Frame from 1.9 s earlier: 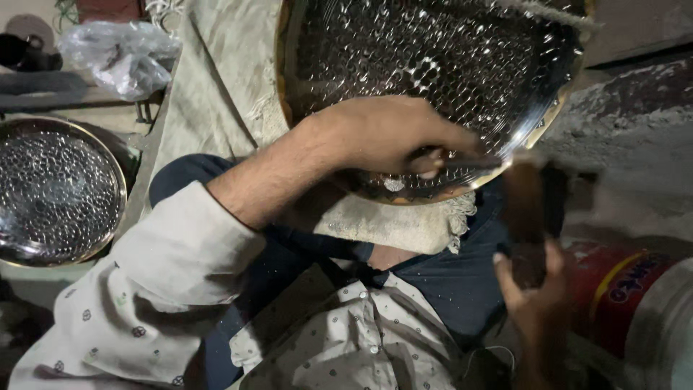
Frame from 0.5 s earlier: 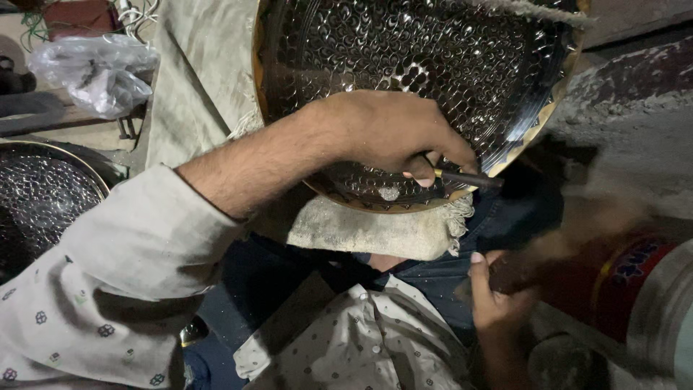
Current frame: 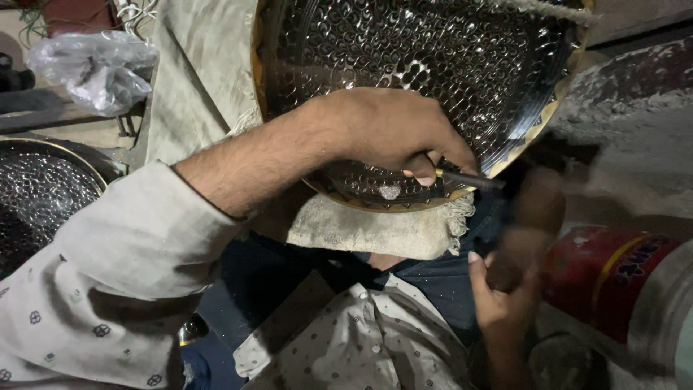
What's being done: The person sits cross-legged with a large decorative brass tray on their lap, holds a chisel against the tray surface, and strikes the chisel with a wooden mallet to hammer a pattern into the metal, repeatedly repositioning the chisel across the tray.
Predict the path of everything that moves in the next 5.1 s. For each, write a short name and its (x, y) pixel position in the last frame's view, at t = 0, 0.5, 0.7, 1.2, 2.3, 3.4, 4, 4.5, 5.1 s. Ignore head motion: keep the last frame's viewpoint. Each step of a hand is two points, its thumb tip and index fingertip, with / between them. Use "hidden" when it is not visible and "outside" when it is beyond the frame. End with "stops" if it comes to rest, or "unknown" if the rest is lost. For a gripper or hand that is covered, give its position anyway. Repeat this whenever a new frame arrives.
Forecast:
metal chisel: (463, 178) (461, 178) (460, 177) (457, 168) (410, 100) (415, 104) (420, 102) (412, 96) (441, 123)
wooden mallet: (527, 230) (507, 225) (508, 227) (506, 217) (508, 66) (493, 77) (529, 91) (537, 87) (619, 165)
left hand: (437, 187)/(478, 179) (433, 184)/(473, 178) (430, 181)/(467, 175) (433, 177)/(476, 161) (411, 130)/(418, 72) (418, 134)/(430, 77) (418, 134)/(430, 77) (421, 129)/(429, 76) (438, 145)/(459, 95)
right hand: (476, 260)/(485, 267) (476, 261)/(507, 248) (474, 259)/(507, 247) (475, 254)/(520, 236) (531, 125)/(556, 83) (535, 126)/(571, 91) (562, 146)/(578, 101) (571, 148)/(581, 109) (546, 167)/(571, 166)

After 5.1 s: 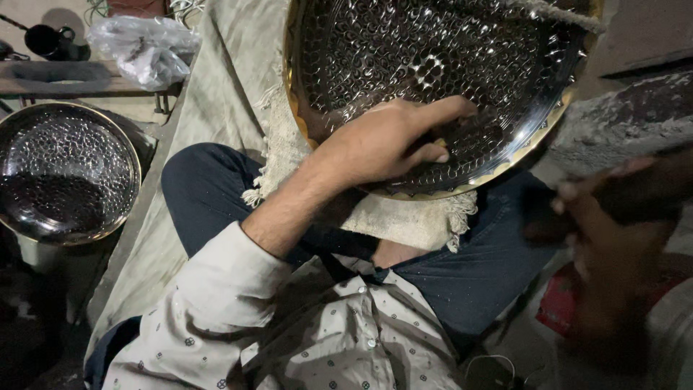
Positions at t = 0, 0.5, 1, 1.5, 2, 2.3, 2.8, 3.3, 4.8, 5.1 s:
metal chisel: (455, 132) (455, 129) (459, 129) (461, 131) (462, 134) (455, 133) (467, 157) (476, 194) (471, 197) (468, 196)
wooden mallet: (633, 195) (536, 128) (618, 114) (560, 129) (552, 147) (589, 143) (597, 234) (569, 266) (556, 273) (515, 255)
left hand: (450, 154)/(475, 107) (451, 150)/(474, 105) (450, 151)/(477, 104) (449, 152)/(479, 108) (448, 154)/(481, 110) (442, 159)/(467, 113) (449, 180)/(499, 155) (447, 203)/(500, 194) (448, 199)/(488, 196) (437, 197)/(475, 192)
right hand: (558, 190)/(585, 192) (544, 177)/(583, 152) (543, 175)/(576, 154) (545, 182)/(572, 176) (560, 200)/(590, 171) (568, 195)/(599, 189) (505, 292)/(529, 278) (483, 285)/(495, 288) (476, 282)/(496, 285) (474, 288)/(521, 272)

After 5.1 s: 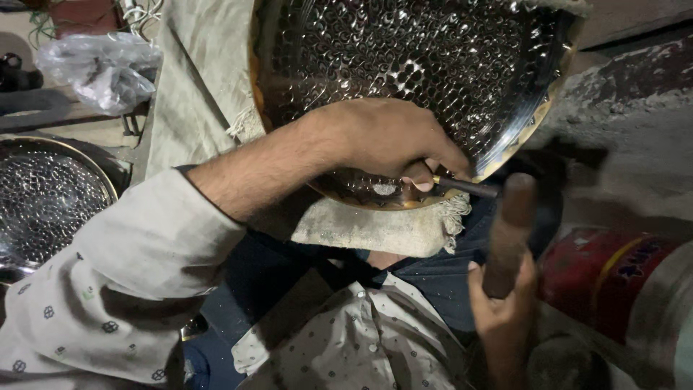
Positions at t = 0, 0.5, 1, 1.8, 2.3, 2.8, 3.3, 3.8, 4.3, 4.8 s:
metal chisel: (459, 185) (451, 185) (418, 90) (382, 97) (382, 92) (386, 91) (390, 90) (363, 81) (461, 108) (454, 100)
wooden mallet: (509, 235) (495, 230) (542, 217) (519, 58) (515, 41) (485, 46) (507, 54) (531, 67) (625, 139) (538, 114)
left hand: (428, 189)/(466, 180) (432, 189)/(467, 181) (428, 126)/(423, 60) (396, 117)/(373, 75) (397, 118)/(374, 75) (400, 116)/(378, 70) (402, 120)/(384, 74) (398, 104)/(362, 54) (443, 126)/(473, 77) (442, 120)/(472, 73)
right hand: (472, 272)/(516, 251) (470, 265)/(506, 261) (476, 250)/(506, 233) (546, 132)/(553, 70) (550, 102)/(553, 35) (578, 93)/(572, 20) (585, 109)/(580, 42) (579, 130)/(603, 71) (531, 177)/(589, 140) (542, 170)/(589, 131)

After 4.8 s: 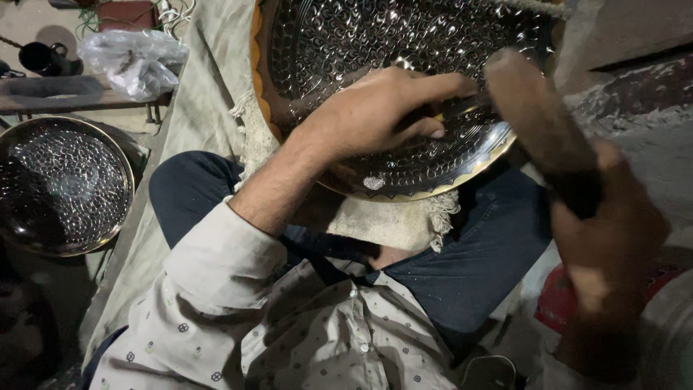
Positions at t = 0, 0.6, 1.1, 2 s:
metal chisel: (457, 109) (464, 109) (468, 112) (440, 93)
wooden mallet: (545, 130) (595, 134) (561, 136) (549, 126)
left hand: (445, 129)/(475, 83) (449, 131)/(478, 87) (448, 133)/(481, 91) (435, 121)/(448, 63)
right hand: (547, 187)/(596, 150) (551, 181)/(593, 150) (563, 201)/(602, 166) (577, 184)/(608, 148)

